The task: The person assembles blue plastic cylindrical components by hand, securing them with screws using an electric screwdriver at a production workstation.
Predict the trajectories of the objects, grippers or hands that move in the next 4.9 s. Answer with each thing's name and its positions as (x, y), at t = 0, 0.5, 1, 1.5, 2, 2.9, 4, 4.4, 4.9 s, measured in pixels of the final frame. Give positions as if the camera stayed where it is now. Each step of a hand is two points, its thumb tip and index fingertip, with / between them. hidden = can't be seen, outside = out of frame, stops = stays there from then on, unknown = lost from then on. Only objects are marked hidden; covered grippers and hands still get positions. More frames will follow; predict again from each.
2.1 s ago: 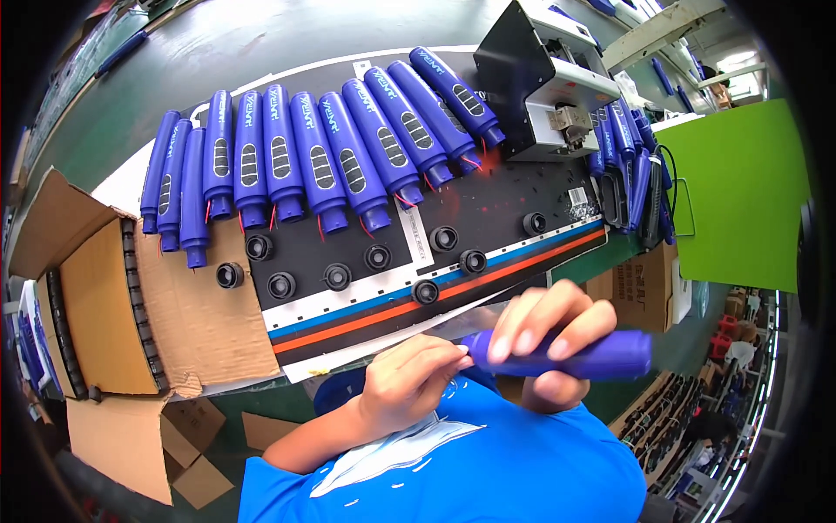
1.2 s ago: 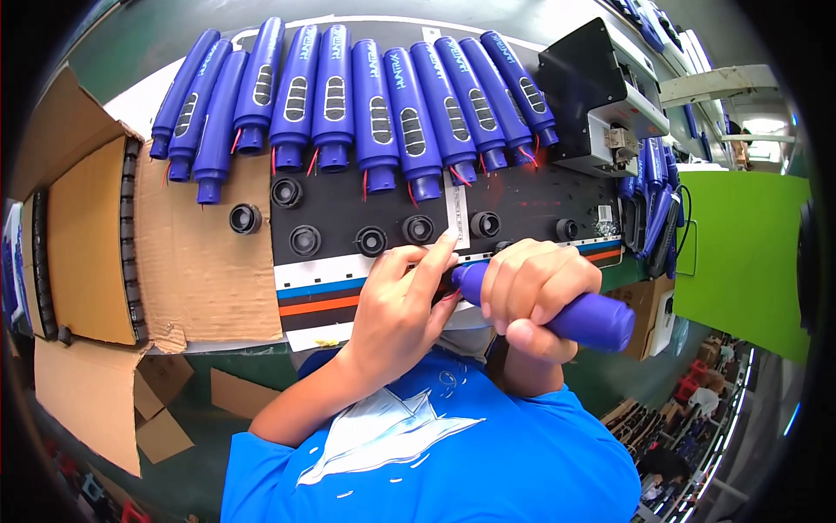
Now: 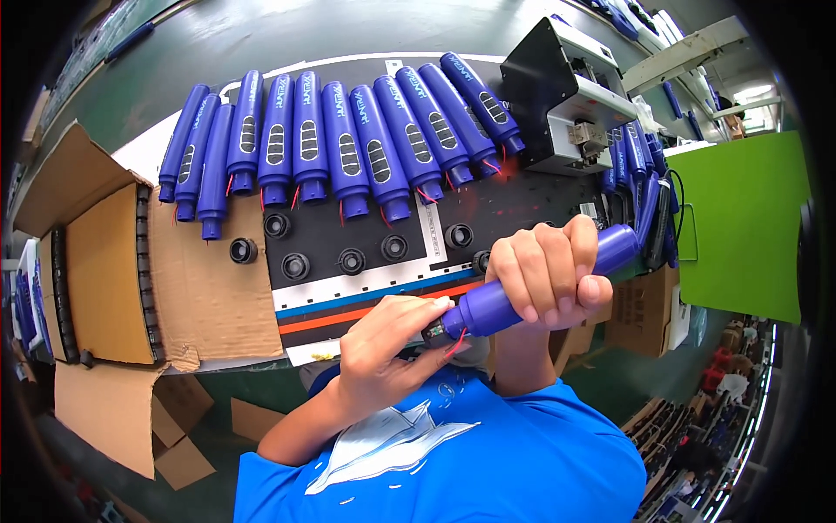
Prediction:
blue cylindrical housing: (542, 280) (529, 232) (235, 56) (174, 70) (113, 62) stops
blue cylindrical housing: (483, 101) (483, 101) (479, 92) (540, 95) (612, 229) (584, 271) (558, 241) outside (244, 23)
blue cylindrical housing: (460, 118) (460, 118) (460, 118) (460, 118) (460, 118) (460, 118) (460, 118) (452, 106) (596, 175)
black plastic end cap: (435, 332) (433, 320) (363, 260) (255, 162) (172, 79) (172, 79) (172, 79) (172, 79) hidden
left hand: (457, 342)/(447, 302) (432, 349)/(426, 273) (237, 126)/(229, 122) (171, 101)/(162, 95) (465, 277)/(480, 227) (480, 286)/(486, 230) (487, 314)/(483, 249) (336, 29)/(303, 35) (247, 43)/(226, 45)
right hand: (589, 284)/(583, 278) (538, 200)/(503, 179) (505, 109)/(505, 100) (525, 113)/(539, 72) (597, 241)/(610, 198) (557, 278)/(582, 257) (580, 240)/(538, 208) (463, 117)/(476, 115) (594, 220)/(591, 171)

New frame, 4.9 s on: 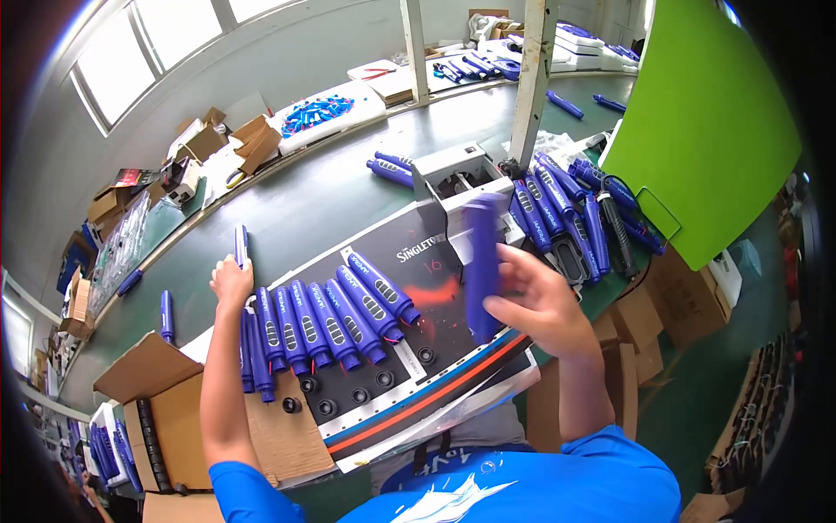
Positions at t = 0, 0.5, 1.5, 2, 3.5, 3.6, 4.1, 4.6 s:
blue cylindrical housing: (242, 246) (175, 310) stops
blue cylindrical housing: (482, 268) (499, 360) (514, 355) (506, 354) (455, 333) (451, 339) (276, 233) (266, 250)
black plastic end cap: (426, 356) (426, 356) (427, 353) (445, 368) (405, 388) (405, 392) hidden hidden
left hand: (250, 259)/(237, 262) (453, 408)/(447, 368) (441, 364)/(428, 346) (460, 383)/(446, 338) (455, 394)/(409, 332) (460, 395)/(417, 329) (269, 251)/(250, 246) (302, 230)/(323, 195)
right hand: (490, 303)/(485, 263) (463, 386)/(469, 354) (510, 354)/(524, 338) (510, 363)/(516, 341) (458, 324)/(453, 312) (464, 325)/(444, 303) (500, 327)/(506, 310) (491, 337)/(494, 318)

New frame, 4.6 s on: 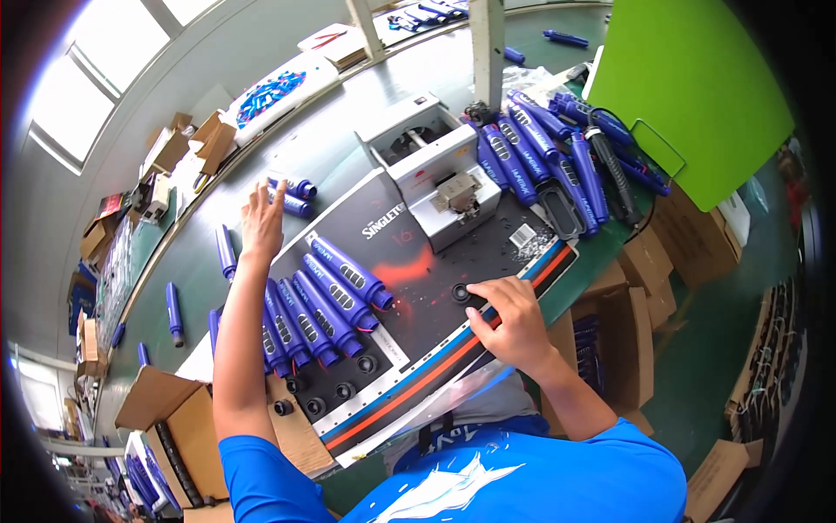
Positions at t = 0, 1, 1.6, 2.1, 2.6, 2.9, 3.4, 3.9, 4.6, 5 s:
blue cylindrical housing: (350, 271) (350, 271) (340, 266) (398, 236) (514, 311) (460, 354) (452, 379) (458, 410) (450, 346) (414, 364)
blue cylindrical housing: (290, 204) (335, 208) (364, 250) stops
blue cylindrical housing: (294, 187) (353, 181) (372, 208) stops
black plastic end cap: (462, 293) (462, 293) hidden hidden (418, 355) (409, 362) stops
left hand: (265, 226)/(278, 185) (346, 229)/(377, 193) (444, 338)/(448, 309) (469, 328)/(447, 298) (439, 360)/(414, 337) (438, 393)/(415, 370) (434, 390)/(422, 368) (441, 409)/(433, 399) (436, 376)/(403, 336) (437, 373)/(401, 334)
right hand: (474, 310)/(474, 290) (480, 308)/(479, 294) (349, 270)/(353, 259) (408, 264)/(397, 199) (505, 303)/(518, 278) (439, 367)/(462, 334) (431, 394)/(452, 371) (424, 417)/(436, 406) (461, 343)/(478, 318) (411, 366)/(420, 344)

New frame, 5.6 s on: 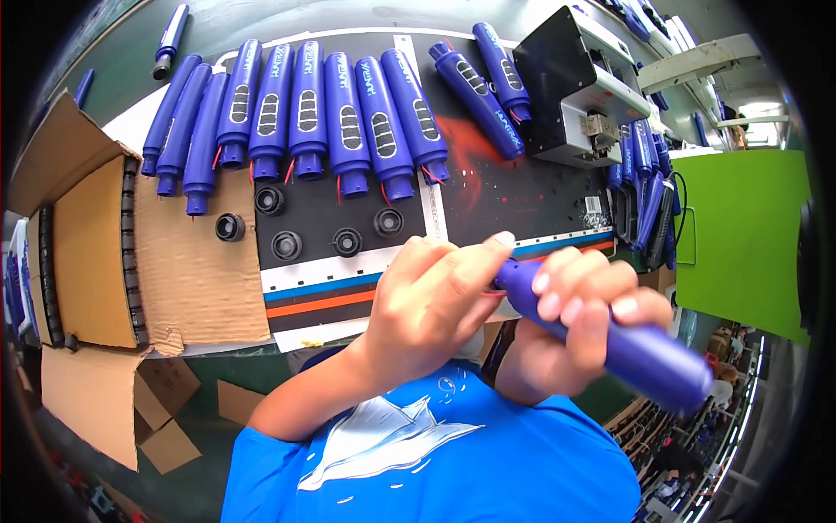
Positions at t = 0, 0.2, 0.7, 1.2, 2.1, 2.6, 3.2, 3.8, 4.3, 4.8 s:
blue cylindrical housing: (604, 333) (542, 256) (526, 63) outside stops
blue cylindrical housing: (415, 115) (415, 115) (415, 115) (415, 115) (524, 295) (532, 288) (479, 273) (517, 254) (493, 99) (388, 9)
black plastic end cap: (494, 272) (468, 254) (460, 159) (273, 35) stops
black plastic end cap: (388, 221) (388, 224) (389, 230) (390, 237) (413, 248) (413, 248) (414, 251) (434, 230) (452, 213) (393, 44)
black plastic end cap: (346, 241) (346, 241) (346, 241) (346, 241) (346, 241) (346, 241) (346, 241) (346, 241) (359, 251) (372, 261)
left hand: (483, 288)/(502, 232) (445, 269)/(453, 192) (393, 257)/(388, 235) (396, 253)/(387, 228) (402, 313)/(418, 257) (416, 287)/(409, 239) (414, 266)/(415, 197) (425, 282)/(425, 215) (360, 264)/(357, 241) (376, 278)/(365, 243)
right hand: (564, 292)/(622, 291) (471, 232)/(511, 223) (513, 54)/(506, 39) (389, 16)/(399, 4) (502, 306)/(556, 258) (503, 297)/(553, 277) (426, 282)/(438, 261) (454, 257)/(469, 238) (449, 82)/(476, 43) (366, 6)/outside

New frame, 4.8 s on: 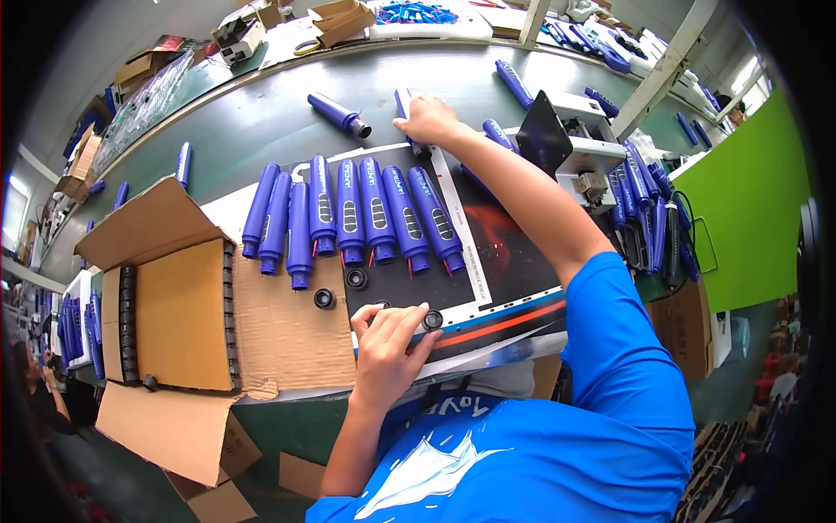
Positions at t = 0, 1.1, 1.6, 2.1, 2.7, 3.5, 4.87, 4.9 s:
blue cylindrical housing: (409, 118) (438, 102) stops
blue cylindrical housing: (435, 218) (540, 305) (522, 294) (549, 283) (570, 284) (496, 300) (507, 227) (501, 215)
black plastic end cap: (419, 149) (464, 117) stops
black plastic end cap: (431, 320) (430, 319) (450, 311) (452, 310) (455, 309) (455, 309) (469, 293) (470, 285)
left hand: (435, 334)/(425, 306) (429, 335)/(420, 335) (459, 331)/(451, 324) (476, 318)/(474, 281) (490, 349)/(485, 324) (446, 336)/(451, 314) (374, 323)/(362, 301) (373, 325)/(361, 304)
right hand: (393, 121)/(413, 110) (553, 295)/(530, 263) (513, 305)/(512, 268) (532, 283)/(540, 251) (565, 293)/(577, 251) (480, 310)/(516, 283) (527, 207)/(525, 203) (518, 187)/(515, 185)

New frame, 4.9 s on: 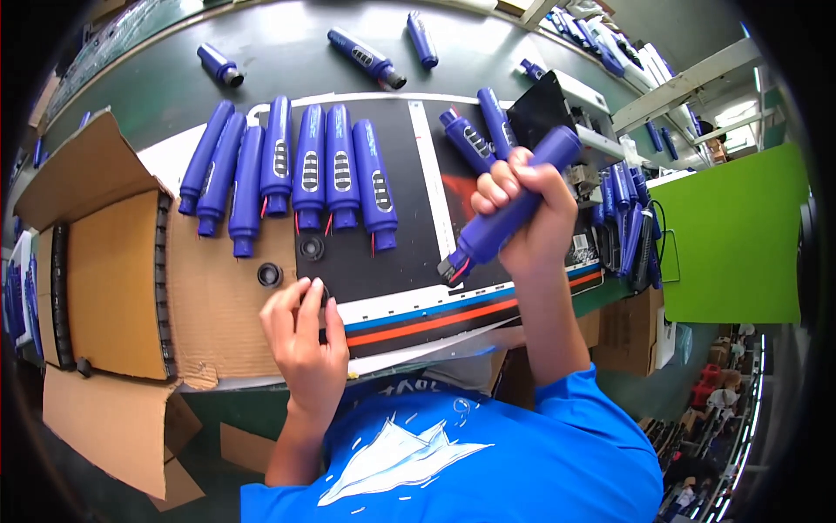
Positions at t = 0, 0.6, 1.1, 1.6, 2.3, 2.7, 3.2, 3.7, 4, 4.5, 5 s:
blue cylindrical housing: (515, 201) (456, 55) (342, 45) stops
blue cylindrical housing: (375, 183) (375, 183) (375, 183) (375, 183) (425, 219) (525, 295) (519, 302) (490, 300) (453, 294) (480, 340) (477, 257)
blue cylindrical housing: (421, 39) (421, 39) (403, 27) (441, 133) (448, 148) stops
black plastic end cap: (451, 271) (453, 90) (396, 73) (333, 60) stops
black plastic end cap: (317, 294) (355, 305) (356, 300) (361, 302) (369, 297) (406, 289) (406, 289) (406, 289) (399, 292) (400, 309) (413, 289)
left hand: (331, 304)/(319, 280) (369, 312)/(359, 290) (367, 309)/(353, 288) (374, 313)/(357, 287) (364, 313)/(357, 285) (412, 302)/(379, 269) (425, 342)/(425, 319) (408, 313)/(402, 294) (409, 308)/(396, 248) (413, 317)/(410, 262) (339, 310)/(317, 276)
right hand: (527, 170)/(522, 168) (446, 43)/(463, 43) (383, 53)/(393, 46) (453, 175)/(466, 161) (417, 233)/(413, 215) (509, 300)/(531, 270) (482, 328)/(514, 284) (446, 298)/(487, 285) (417, 287)/(455, 269) (427, 338)/(455, 327) (426, 272)/(444, 255)

